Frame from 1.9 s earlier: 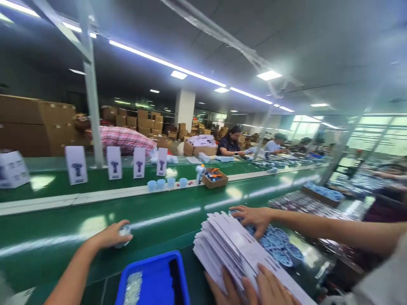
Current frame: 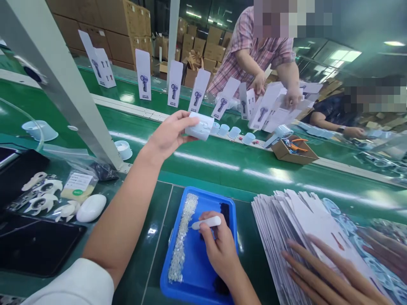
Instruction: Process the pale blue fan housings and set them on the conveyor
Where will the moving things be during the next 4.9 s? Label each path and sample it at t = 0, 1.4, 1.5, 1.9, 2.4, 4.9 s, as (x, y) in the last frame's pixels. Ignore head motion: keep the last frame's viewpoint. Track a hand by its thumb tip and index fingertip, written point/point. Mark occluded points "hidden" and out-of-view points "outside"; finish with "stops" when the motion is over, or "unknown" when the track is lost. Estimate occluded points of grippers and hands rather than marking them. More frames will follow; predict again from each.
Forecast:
pale blue fan housing: (200, 127) (190, 124) (189, 122) (205, 126) (210, 126) (215, 159)
white pen-shaped tool: (207, 223) (225, 213) (242, 220) (241, 220) (237, 218) (225, 210)
left hand: (200, 119)/(194, 120) (193, 109)/(194, 114) (193, 107)/(194, 113) (199, 106)/(198, 116) (203, 106)/(201, 117) (218, 175)/(214, 155)
right hand: (203, 221)/(200, 221) (220, 216)/(220, 212) (235, 218)/(235, 214) (236, 219)/(235, 216) (235, 218)/(233, 215) (230, 212)/(228, 205)

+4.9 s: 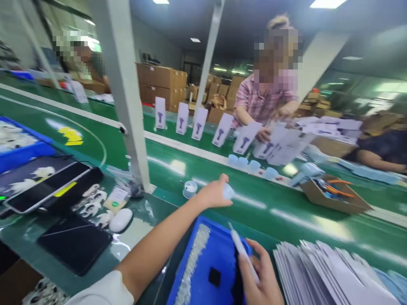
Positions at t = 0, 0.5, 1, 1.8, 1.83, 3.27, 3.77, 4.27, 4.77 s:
pale blue fan housing: (227, 192) (235, 202) stops
pale blue fan housing: (190, 189) (198, 195) (208, 180) (220, 173) (220, 173) (261, 212) (233, 190) (220, 180) (215, 191)
pale blue fan housing: hidden hidden hidden (154, 176) (154, 176) (154, 176) (154, 176) (154, 176) (164, 177)
white pen-shaped tool: (242, 250) (226, 250) (227, 257) (248, 263) (244, 264) (289, 265) (257, 243) (239, 230) (232, 237)
left hand: (236, 209)/(233, 188) (207, 199)/(209, 188) (215, 186)/(213, 170) (223, 158)/(222, 163) (223, 158)/(223, 163) (267, 199)/(252, 199) unknown
right hand: (247, 254)/(246, 246) (225, 247)/(222, 245) (222, 253)/(220, 253) (243, 259)/(243, 258) (242, 259)/(241, 258) (278, 263)/(282, 265) unknown

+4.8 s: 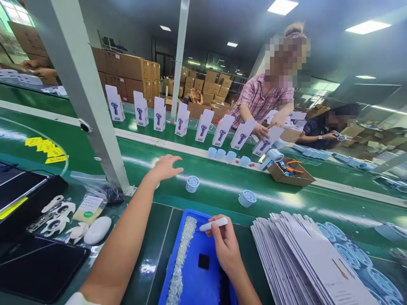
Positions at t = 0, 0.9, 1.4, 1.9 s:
pale blue fan housing: (141, 178) (163, 178) (177, 154) (179, 147)
white pen-shaped tool: (214, 224) (221, 233) (216, 239) (220, 236)
left hand: (182, 170)/(181, 161) (170, 182)/(170, 172) (185, 149)/(171, 142) (173, 141)/(174, 141)
right hand: (215, 222)/(212, 222) (221, 231)/(218, 231) (213, 236)/(213, 238) (217, 235)/(215, 233)

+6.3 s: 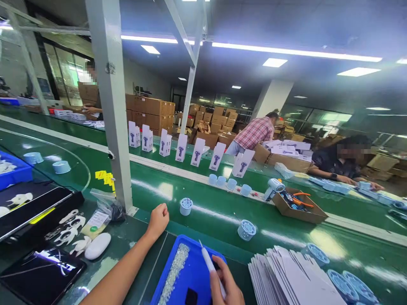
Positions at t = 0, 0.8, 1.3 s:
white pen-shaped tool: (211, 264) (204, 254) (226, 273)
right hand: (214, 266)/(211, 257) (200, 250)/(200, 254) (225, 271)/(225, 271)

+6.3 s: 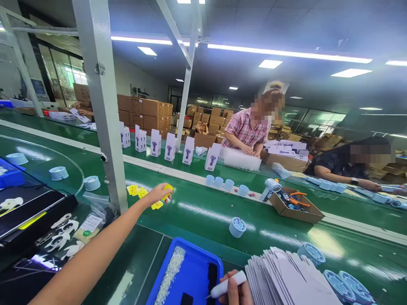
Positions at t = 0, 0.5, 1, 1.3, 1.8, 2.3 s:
white pen-shaped tool: hidden (230, 286) (230, 287) (230, 285) (229, 277) hidden
yellow paper tag: (167, 191) (163, 201) (169, 206) (173, 206) (195, 198) outside
left hand: (176, 197)/(175, 195) (166, 206)/(165, 200) (169, 212)/(169, 206) (173, 211)/(173, 206) (197, 195)/(202, 193) outside

